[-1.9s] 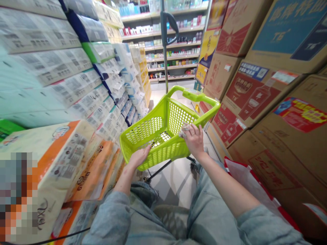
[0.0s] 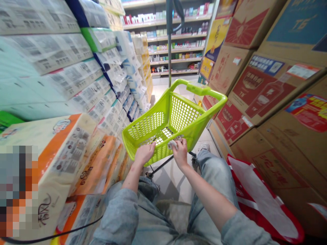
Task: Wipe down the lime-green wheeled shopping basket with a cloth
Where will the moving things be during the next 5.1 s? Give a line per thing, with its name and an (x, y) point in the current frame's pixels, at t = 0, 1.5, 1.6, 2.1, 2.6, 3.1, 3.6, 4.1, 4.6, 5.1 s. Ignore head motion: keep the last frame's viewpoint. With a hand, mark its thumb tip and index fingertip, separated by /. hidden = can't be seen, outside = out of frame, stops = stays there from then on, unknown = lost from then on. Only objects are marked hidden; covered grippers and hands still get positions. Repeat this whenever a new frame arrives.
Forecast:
crumpled grey-white cloth: (174, 144) (193, 131) (190, 131) (168, 147) (168, 140) (170, 145) (181, 141) (180, 140) (179, 142) (181, 145)
left hand: (155, 143)/(152, 151) (156, 143)/(152, 152) (156, 143)/(152, 152) (155, 142)/(152, 152) (154, 141)/(153, 151) (154, 139)/(155, 148) (159, 139)/(157, 148) stops
right hand: (174, 144)/(172, 143) (193, 128)/(199, 126) (192, 127)/(194, 127) (169, 145)/(169, 143) (168, 141)/(166, 136) (171, 145)/(169, 143) (182, 140)/(183, 136) (181, 140)/(180, 135) (180, 141)/(180, 136) (182, 144)/(182, 139)

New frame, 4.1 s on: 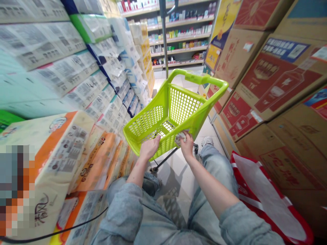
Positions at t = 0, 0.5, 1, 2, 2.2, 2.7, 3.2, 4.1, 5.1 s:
crumpled grey-white cloth: (180, 137) (180, 139) (182, 142) (179, 146) (178, 145) (177, 143) (173, 147) (168, 151) (169, 147)
right hand: (181, 137)/(181, 131) (181, 138)/(181, 132) (182, 141)/(184, 136) (180, 146)/(180, 141) (179, 145)/(179, 141) (177, 143)/(177, 138) (175, 149)/(174, 140) (171, 152)/(167, 147) (170, 149)/(167, 143)

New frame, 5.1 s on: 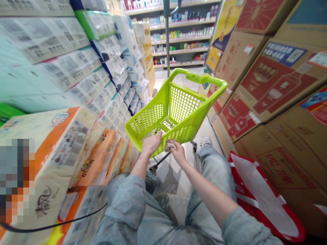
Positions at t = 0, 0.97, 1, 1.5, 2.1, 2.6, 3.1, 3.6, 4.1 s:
crumpled grey-white cloth: (170, 146) (181, 134) (180, 132) (185, 120) (164, 134) (173, 126) (159, 138) (167, 136) (162, 138)
left hand: (162, 134)/(160, 139) (149, 140)/(147, 146) (149, 140)/(147, 146) (150, 141)/(149, 147) (153, 138)/(151, 145) (147, 142)/(152, 145) (149, 143)/(151, 148) (150, 143)/(151, 149) (151, 140)/(153, 146)
right hand: (171, 148)/(167, 142) (180, 139)/(177, 130) (178, 139)/(175, 129) (184, 122)/(180, 117) (162, 137)/(156, 132) (172, 127)/(167, 124) (163, 142)/(158, 135) (170, 139)/(165, 131) (164, 140)/(160, 134)

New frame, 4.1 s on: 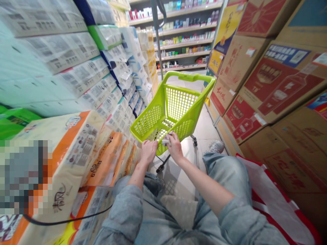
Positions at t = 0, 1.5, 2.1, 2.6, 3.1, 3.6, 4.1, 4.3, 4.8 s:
lime-green wheeled shopping basket: (171, 114) (178, 114) stops
crumpled grey-white cloth: (167, 140) (182, 148) (195, 130) (198, 145) (194, 146) (191, 150) (194, 150) (194, 150) (196, 149)
left hand: (156, 141)/(158, 148) (175, 146)/(174, 148) (182, 147)/(180, 148) (177, 144)/(176, 146) (179, 143)/(174, 147) (181, 143)/(177, 148) (182, 143)/(179, 148) (183, 144)/(180, 148) (184, 142)/(185, 142)
right hand: (168, 142)/(165, 136) (182, 157)/(180, 143) (193, 135)/(193, 129) (197, 148)/(199, 141) (193, 149)/(192, 142) (191, 153)/(193, 148) (192, 153)/(193, 148) (192, 152)/(191, 150) (199, 148)/(198, 145)

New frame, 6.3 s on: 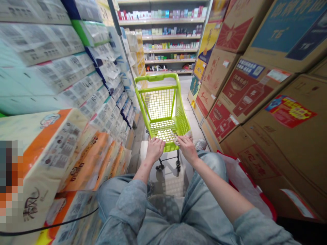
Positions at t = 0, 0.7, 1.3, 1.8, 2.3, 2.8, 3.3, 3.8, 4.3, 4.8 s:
crumpled grey-white cloth: (178, 140) (182, 139) (184, 133) (192, 135) (176, 144) (186, 140) (181, 147) (182, 144) (181, 146) (178, 147)
left hand: (165, 142)/(164, 146) (165, 144)/(165, 146) (170, 143)/(168, 144) (172, 142)/(166, 144) (175, 142)/(171, 144) stops
right hand: (178, 143)/(174, 137) (184, 143)/(181, 137) (184, 133)/(181, 130) (193, 137)/(192, 133) (174, 146)/(174, 143) (186, 140)/(186, 139) (181, 144)/(181, 143) (182, 144)/(182, 140) (182, 146)/(181, 141) (178, 146)/(176, 144)

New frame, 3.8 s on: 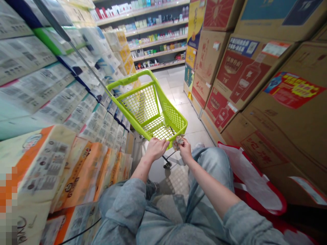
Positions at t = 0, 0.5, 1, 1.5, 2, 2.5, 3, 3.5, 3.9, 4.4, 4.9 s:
crumpled grey-white cloth: (178, 143) (177, 145) (174, 146) (174, 151) (173, 153) (171, 152) (168, 153) (168, 154) (165, 157) (166, 154) (171, 140)
left hand: (169, 142)/(164, 146) (169, 142)/(165, 146) (170, 141)/(166, 146) (168, 141)/(166, 146) (167, 141)/(165, 146) (167, 141)/(165, 146) (167, 142)/(165, 146) (168, 142)/(165, 147) (167, 142)/(165, 147) (162, 143)/(166, 141) (158, 146)/(161, 144)
right hand: (178, 143)/(177, 138) (178, 145)/(177, 140) (174, 146)/(172, 143) (175, 151)/(172, 147) (175, 153)/(172, 151) (172, 152)/(171, 153) (169, 154)/(165, 153) (169, 155)/(165, 153) (166, 155)/(162, 154) (167, 154)/(162, 153) (174, 140)/(171, 136)

